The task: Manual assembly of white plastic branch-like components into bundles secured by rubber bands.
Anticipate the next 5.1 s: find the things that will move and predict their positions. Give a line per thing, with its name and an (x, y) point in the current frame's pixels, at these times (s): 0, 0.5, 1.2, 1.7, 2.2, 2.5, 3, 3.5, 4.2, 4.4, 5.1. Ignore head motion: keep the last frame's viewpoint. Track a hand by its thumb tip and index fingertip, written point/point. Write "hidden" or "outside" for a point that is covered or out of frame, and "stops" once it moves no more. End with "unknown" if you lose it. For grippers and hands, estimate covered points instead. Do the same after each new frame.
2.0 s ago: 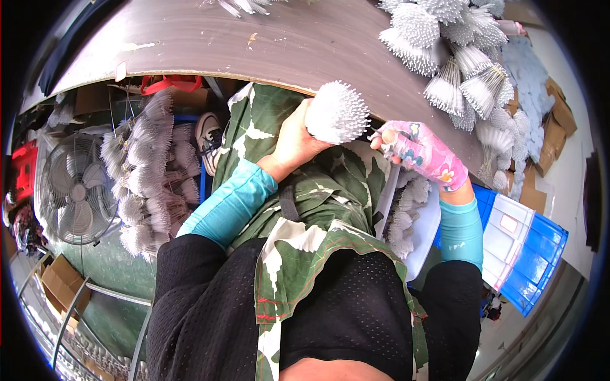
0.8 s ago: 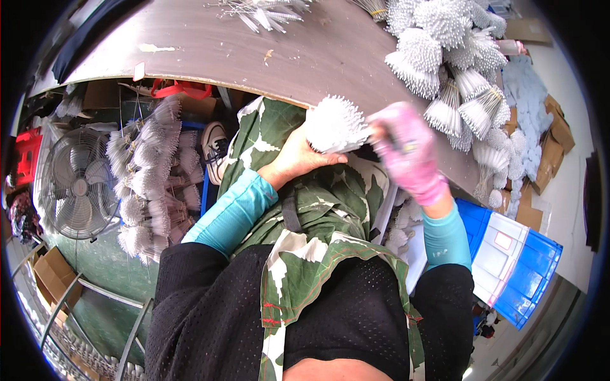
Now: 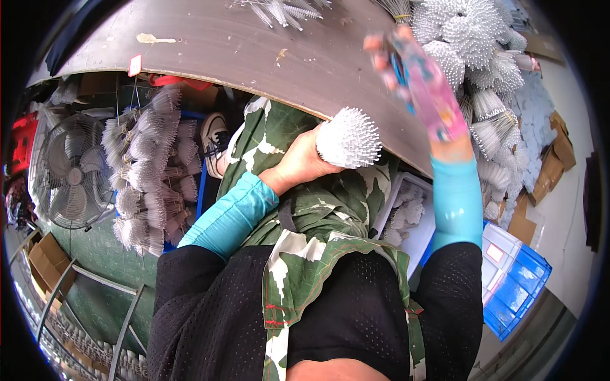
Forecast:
small blue-handled snips: (397, 65) (387, 158) (390, 162) (390, 162) (389, 160) (389, 172) (392, 161) (387, 160) (397, 151) (384, 160) (394, 142)
right hand: (390, 40)/(376, 44) (373, 158)/(381, 151) (380, 149)/(379, 162) (374, 163)/(383, 157) (371, 161)/(381, 153) (373, 151)/(374, 164) (379, 160)/(382, 159) (371, 162)/(380, 154) (383, 155)/(380, 155) (371, 161)/(371, 148) outside

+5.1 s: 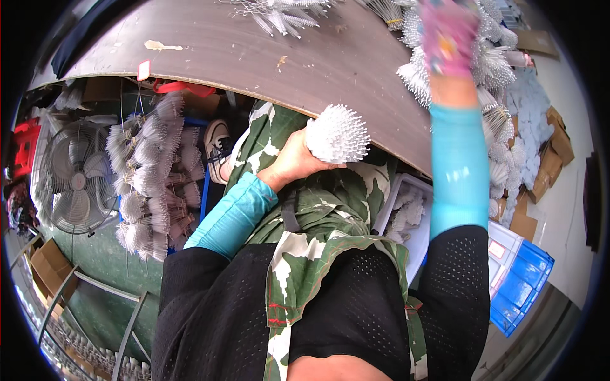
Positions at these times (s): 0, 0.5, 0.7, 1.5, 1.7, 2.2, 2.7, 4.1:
small blue-handled snips: (388, 139) (394, 124) (384, 156) (379, 160) (378, 160) (370, 176) (376, 162) hidden
right hand: outside (389, 104)/(373, 113) (378, 157)/(373, 150) unknown

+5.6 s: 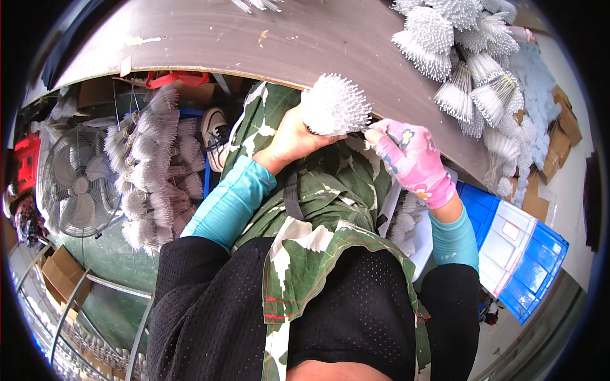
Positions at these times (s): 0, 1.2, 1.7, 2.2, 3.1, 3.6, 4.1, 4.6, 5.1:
small blue-handled snips: (381, 136) (371, 133) (369, 134) (369, 135) (368, 135) (369, 134) (369, 135) (369, 135) (373, 160)

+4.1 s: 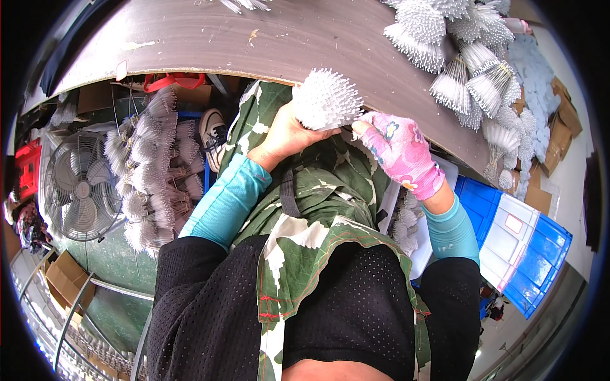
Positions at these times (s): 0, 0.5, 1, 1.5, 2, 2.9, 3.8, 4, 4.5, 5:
small blue-handled snips: (363, 128) (363, 128) (368, 153) (366, 134) (365, 130) hidden hidden hidden (371, 134) (368, 124)

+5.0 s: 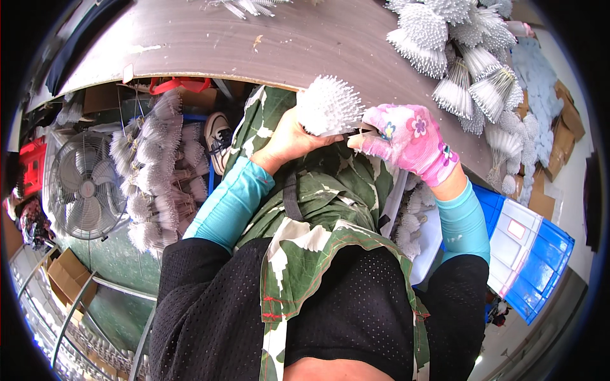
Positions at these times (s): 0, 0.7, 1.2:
small blue-handled snips: (371, 130) (393, 129) (376, 124)
right hand: (355, 146)/(369, 121) (373, 137)/(373, 124) (360, 119)/(366, 110)

